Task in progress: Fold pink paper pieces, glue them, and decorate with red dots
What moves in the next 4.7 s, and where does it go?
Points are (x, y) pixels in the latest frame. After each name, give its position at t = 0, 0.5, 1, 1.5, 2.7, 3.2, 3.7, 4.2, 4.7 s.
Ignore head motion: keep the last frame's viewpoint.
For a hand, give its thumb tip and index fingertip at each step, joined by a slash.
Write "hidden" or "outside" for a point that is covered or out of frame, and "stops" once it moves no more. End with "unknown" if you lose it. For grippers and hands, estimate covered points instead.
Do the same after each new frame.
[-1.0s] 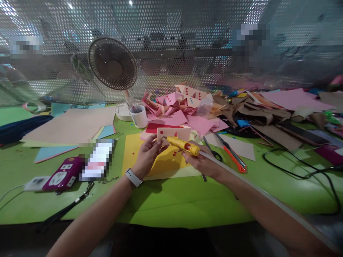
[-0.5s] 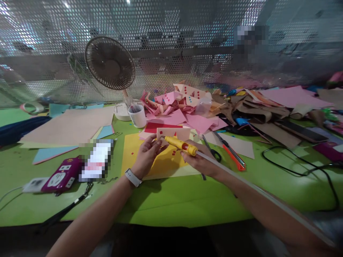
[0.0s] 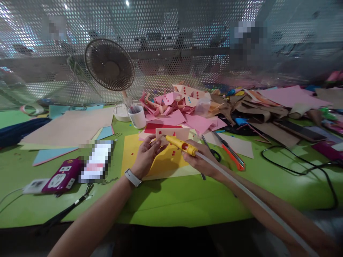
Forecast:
yellow hot glue gun: (182, 146) (198, 135) (239, 133) (239, 137) (242, 139) stops
pale pink notched paper strip: (172, 134) (170, 134) (165, 128) (161, 125) (158, 124) (159, 126) (160, 128) stops
metal tweezers: (203, 174) (203, 174) (203, 174) (203, 174) (204, 139) (194, 134) (201, 136) (194, 141) (194, 143)
left hand: (162, 141)/(159, 137) (161, 140)/(158, 136) (156, 136)/(151, 132) (153, 135)/(147, 131) (149, 134)/(143, 131) (150, 135)/(145, 132) (151, 136)/(146, 134) stops
right hand: (184, 155)/(183, 153) (193, 144)/(192, 141) (241, 140)/(239, 131) (246, 144)/(241, 135) (197, 136)/(195, 134) (184, 133)/(187, 140) (184, 135)/(187, 143) (183, 142)/(186, 151) (183, 143)/(186, 152)

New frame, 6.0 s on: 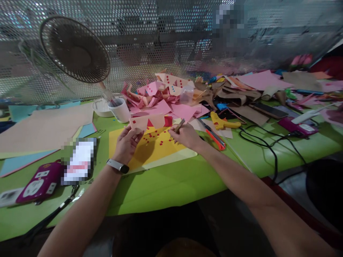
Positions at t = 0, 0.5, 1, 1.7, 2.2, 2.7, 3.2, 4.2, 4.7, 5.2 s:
pale pink notched paper strip: (147, 121) (148, 122) (148, 122) (152, 124) (164, 132) (165, 132) (165, 133) (166, 140) (167, 144) (169, 148)
metal tweezers: (178, 128) (176, 130) (177, 129) (185, 126) (186, 134) (186, 133) (188, 134) (192, 139) (194, 143) (194, 143)
small red paper dot: hidden hidden hidden (166, 132) (159, 135) (160, 135) (159, 136) (159, 140) (159, 144) (160, 145)
left hand: (138, 130)/(134, 126) (139, 129)/(135, 126) (139, 130)/(135, 127) (144, 132)/(140, 129) (156, 139)/(154, 135) (158, 140)/(155, 136) (158, 140)/(156, 135) (158, 142)/(157, 135) (158, 144)/(158, 138) (158, 145)/(159, 141)
right hand: (170, 131)/(171, 136) (169, 132)/(169, 136) (170, 131)/(169, 136) (169, 127)/(167, 130) (167, 130)/(163, 130) (166, 129)/(163, 129) (166, 132)/(162, 130) (168, 138)/(161, 138) (168, 142)/(160, 141) (167, 144)/(161, 142)

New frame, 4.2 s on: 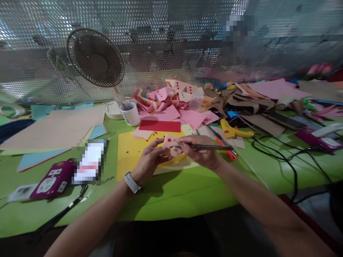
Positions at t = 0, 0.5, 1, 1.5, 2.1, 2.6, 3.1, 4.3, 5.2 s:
pale pink notched paper strip: (177, 146) (179, 151) (181, 155) (180, 155) (181, 155) (182, 153) (182, 150) (184, 151) (171, 146)
metal tweezers: (206, 147) (208, 152) (208, 153) (207, 152) (207, 152) (209, 150) (206, 141) (206, 141) (189, 147)
left hand: (169, 148)/(167, 141) (168, 150)/(169, 144) (169, 151)/(169, 146) (169, 151)/(170, 147) (171, 150)/(170, 146) (171, 147)/(169, 140) (171, 146)/(168, 137) (173, 149)/(169, 138) (167, 144)/(166, 141)
right hand: (180, 145)/(173, 144) (180, 149)/(172, 148) (180, 151)/(173, 149) (180, 151)/(172, 149) (181, 150)/(173, 149) (181, 147)/(175, 145) (182, 140)/(176, 137) (182, 141)/(175, 138) (175, 142)/(170, 137)

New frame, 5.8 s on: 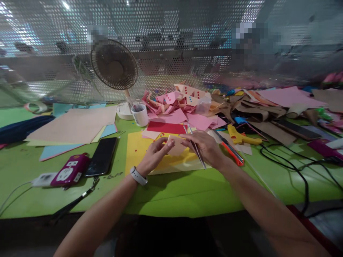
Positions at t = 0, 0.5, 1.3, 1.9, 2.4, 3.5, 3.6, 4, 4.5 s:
pale pink notched paper strip: (177, 146) (179, 143) (179, 147) (175, 150) (177, 151) (164, 122) stops
small red paper dot: hidden (175, 142) (175, 146) (171, 148) (173, 149) (150, 127) stops
left hand: (173, 141)/(174, 142) (134, 149)/(120, 135) (172, 137)/(171, 147) (178, 148)/(173, 153) (173, 144)/(174, 150) (151, 131)/(149, 131) stops
right hand: (183, 143)/(178, 136) (185, 141)/(180, 136) (183, 141)/(179, 138) (179, 144)/(174, 142) (181, 143)/(176, 141) (205, 137)/(193, 132) (209, 132)/(204, 128) (227, 143)/(225, 144) (205, 141)/(198, 140)

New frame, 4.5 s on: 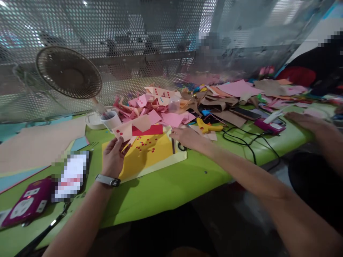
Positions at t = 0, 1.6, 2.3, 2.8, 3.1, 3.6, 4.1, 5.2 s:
yellow hot glue gun: (206, 127) hidden (144, 132) (145, 134) (140, 136) (145, 136) stops
pale pink notched paper strip: (133, 126) (136, 130) (142, 139) (149, 143) (149, 145) (150, 146) (150, 144) (150, 142)
small red paper dot: (121, 133) (125, 136) (137, 141) (146, 143) (145, 145) hidden hidden hidden
left hand: (124, 138)/(121, 139) (127, 140)/(127, 139) (136, 142)/(138, 144) (144, 146)/(146, 148) (144, 146)/(139, 145) (144, 149)/(140, 149) (144, 149)/(144, 144) (143, 149)/(143, 141)

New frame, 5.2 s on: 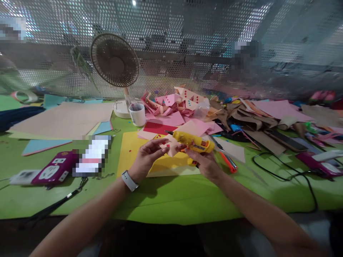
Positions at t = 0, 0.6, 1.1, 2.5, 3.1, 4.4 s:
pale pink notched paper strip: (176, 143) (174, 143) (172, 143) (170, 136) stops
left hand: (168, 149)/(167, 141) (167, 149)/(166, 137) (167, 149)/(165, 139) (164, 146)/(160, 142) stops
right hand: (185, 151)/(180, 144) (185, 151)/(180, 144) (184, 151)/(178, 145) (190, 142)/(185, 152) (189, 145)/(185, 153) (189, 145)/(184, 155)

